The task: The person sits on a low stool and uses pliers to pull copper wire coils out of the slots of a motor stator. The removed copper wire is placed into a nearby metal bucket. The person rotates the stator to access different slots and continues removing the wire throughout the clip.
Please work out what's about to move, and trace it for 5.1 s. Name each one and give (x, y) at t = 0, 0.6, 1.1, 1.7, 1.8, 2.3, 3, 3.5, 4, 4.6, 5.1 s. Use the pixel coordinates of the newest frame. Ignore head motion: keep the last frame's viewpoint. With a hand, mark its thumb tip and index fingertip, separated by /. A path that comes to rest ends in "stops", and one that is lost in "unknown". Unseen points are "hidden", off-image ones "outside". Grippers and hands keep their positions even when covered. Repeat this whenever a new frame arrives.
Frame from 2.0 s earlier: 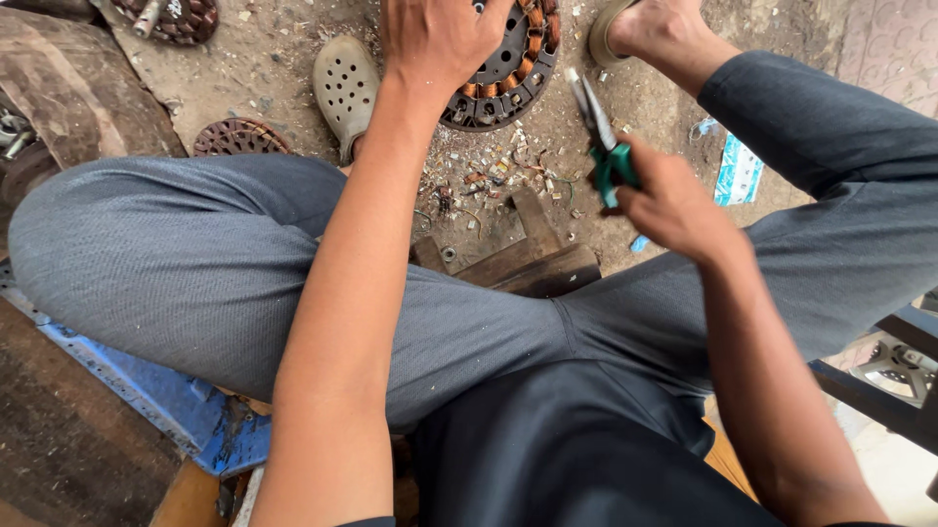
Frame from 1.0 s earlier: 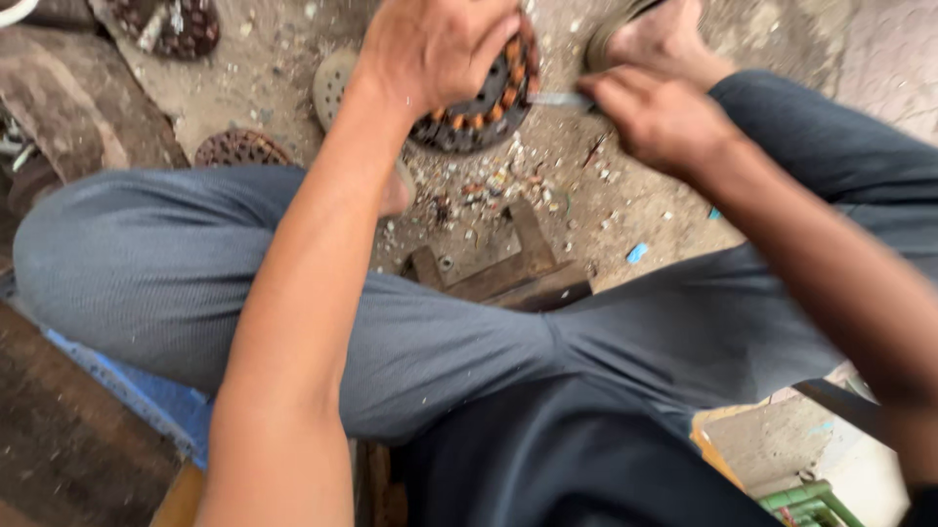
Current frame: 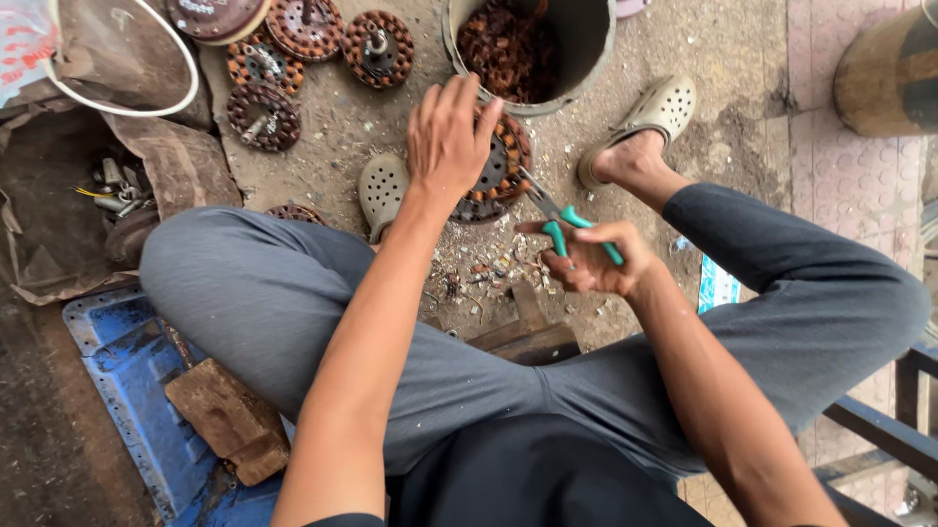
pliers with teal handles: (560, 220) (603, 219) (562, 149) (561, 242) (560, 242) (590, 253) (577, 206) (563, 199) (563, 240) (569, 227) (573, 216)
left hand: (501, 99)/(473, 75) (500, 109)/(468, 99) (497, 110)/(469, 98) (499, 107)/(472, 97) (500, 107)/(472, 98) (519, 122)/(491, 96) (498, 107)/(495, 104) (503, 106)/(500, 102) (510, 115)/(504, 109) (522, 124)/(505, 110) (520, 118)/(504, 102)
right hand: (579, 239)/(535, 228) (596, 256)/(581, 231) (561, 178)/(558, 162) (568, 263)/(546, 263) (568, 260)/(542, 260) (610, 269)/(603, 255) (581, 224)/(574, 199) (576, 200)/(561, 176) (566, 244)/(537, 258) (571, 263)/(555, 234) (575, 248)/(570, 215)

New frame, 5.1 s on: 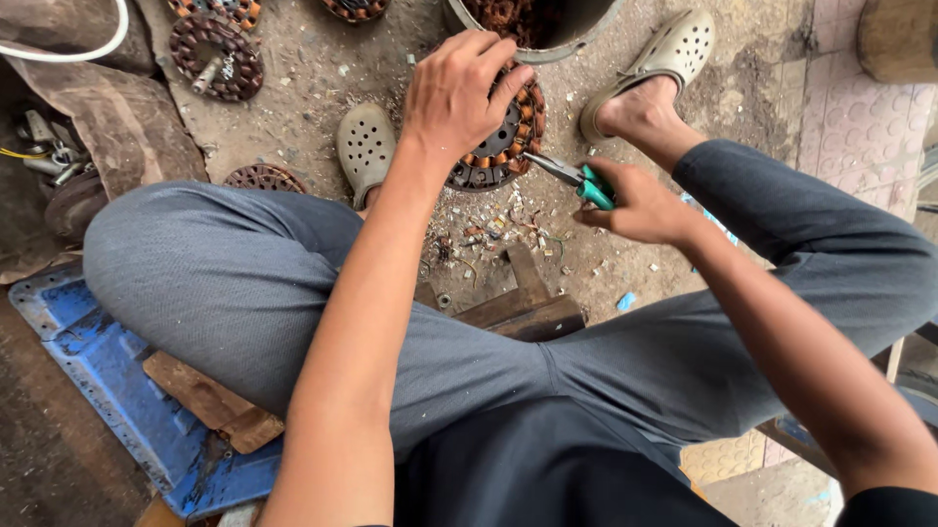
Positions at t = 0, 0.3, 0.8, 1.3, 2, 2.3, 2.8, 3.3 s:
pliers with teal handles: (582, 180) (586, 186) (586, 186) (588, 179) (638, 132) (648, 31) (598, 177) (563, 203)
right hand: (583, 216)/(578, 178) (586, 221)/(563, 207) (602, 198)/(578, 214) (631, 209)/(555, 195) (625, 188)/(609, 108) (634, 84)/outside (597, 212)/(582, 164) (562, 248)/(540, 174)

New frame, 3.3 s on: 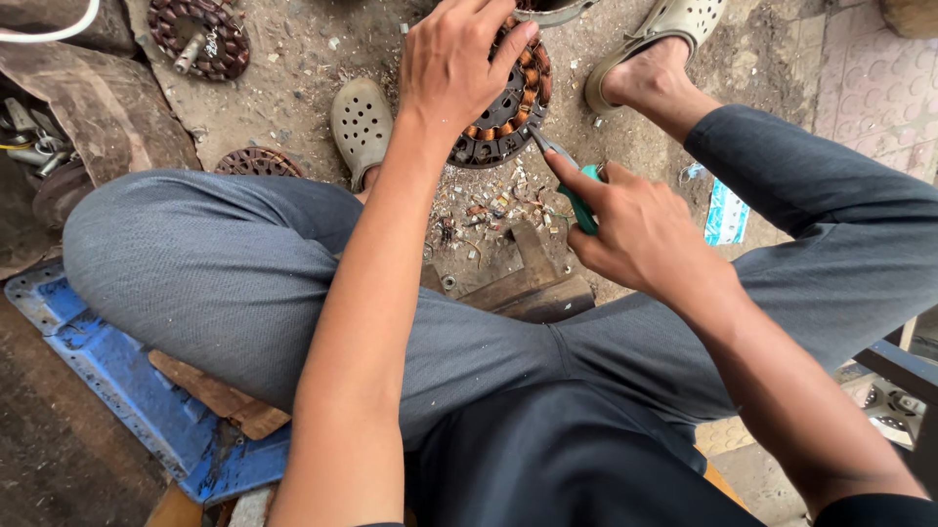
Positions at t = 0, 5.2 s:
pliers with teal handles: (573, 177) (572, 155)
right hand: (573, 225)/(548, 146) (564, 168)/(559, 194)

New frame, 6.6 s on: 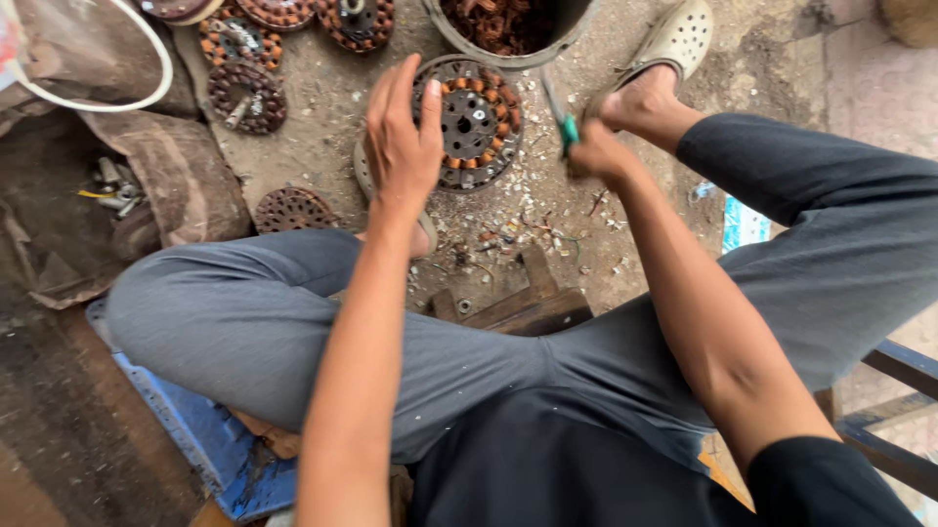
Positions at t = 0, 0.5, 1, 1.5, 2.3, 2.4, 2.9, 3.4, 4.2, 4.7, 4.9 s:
pliers with teal handles: (566, 124) (563, 211) (555, 212) (569, 251) (590, 144) (591, 133) (574, 167) (544, 174) (552, 208) (555, 206) (553, 199)
left hand: (429, 83)/(413, 59) (449, 74)/(420, 52) (455, 79)/(429, 61) (461, 81)/(434, 59) (457, 77)/(417, 55) (437, 74)/(395, 57) (479, 94)/(426, 57) (476, 96)/(434, 62) (495, 117)/(459, 69) stops
right hand: (574, 142)/(571, 140) (576, 240)/(550, 222) (570, 240)/(547, 227) (599, 271)/(585, 270) (611, 150)/(601, 143) (626, 142)/(606, 130) (612, 185)/(602, 172) (574, 193)/(575, 183) (561, 224)/(523, 219) (569, 243)/(565, 211) (574, 214)/(569, 190)

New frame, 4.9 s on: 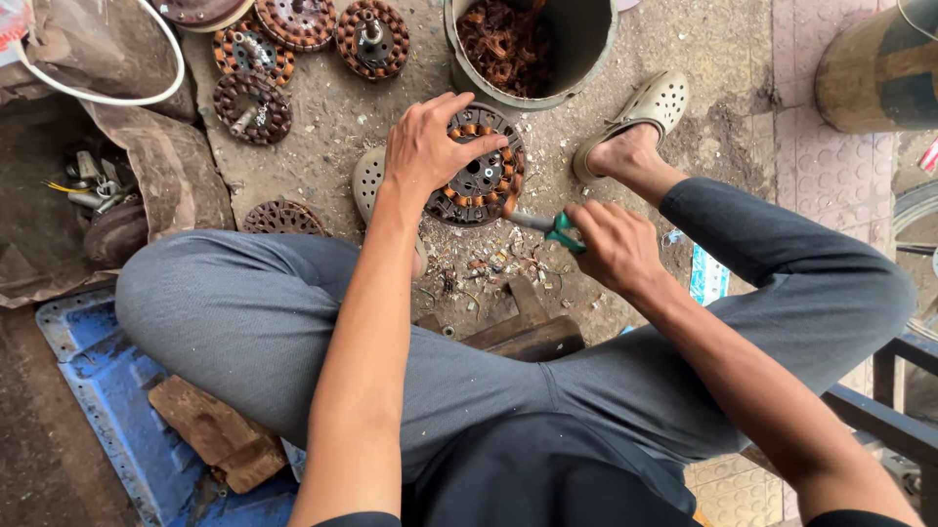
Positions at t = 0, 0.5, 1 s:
pliers with teal handles: (554, 228) (587, 182) (569, 157)
small copper wire coil: (507, 209) (570, 120) hidden
right hand: (572, 243)/(571, 221) (587, 245)/(562, 214) (569, 195)/(563, 176)

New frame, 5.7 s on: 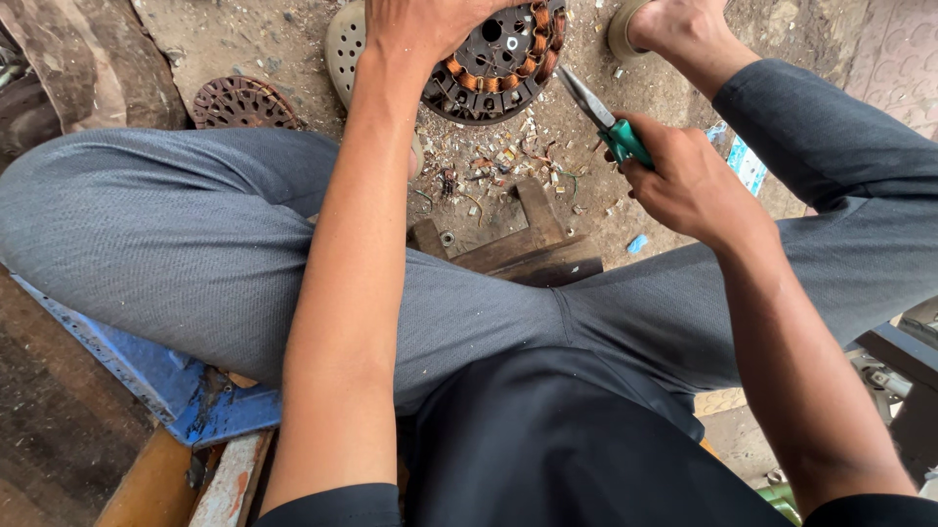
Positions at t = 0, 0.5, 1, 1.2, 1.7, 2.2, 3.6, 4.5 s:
pliers with teal handles: (613, 132) (604, 106) (612, 102) (602, 107) (584, 111) (570, 124) outside (607, 110)
round motor stator with copper coils: hidden hidden (489, 33) (486, 33) (485, 27) (497, 14) (503, 10) (499, 2)
right hand: (624, 159)/(608, 120) (647, 145)/(610, 77) (634, 137)/(576, 84) (626, 149)/(574, 90) (613, 155)/(560, 92) (582, 137)/(570, 72) (617, 31)/outside (613, 141)/(602, 95)

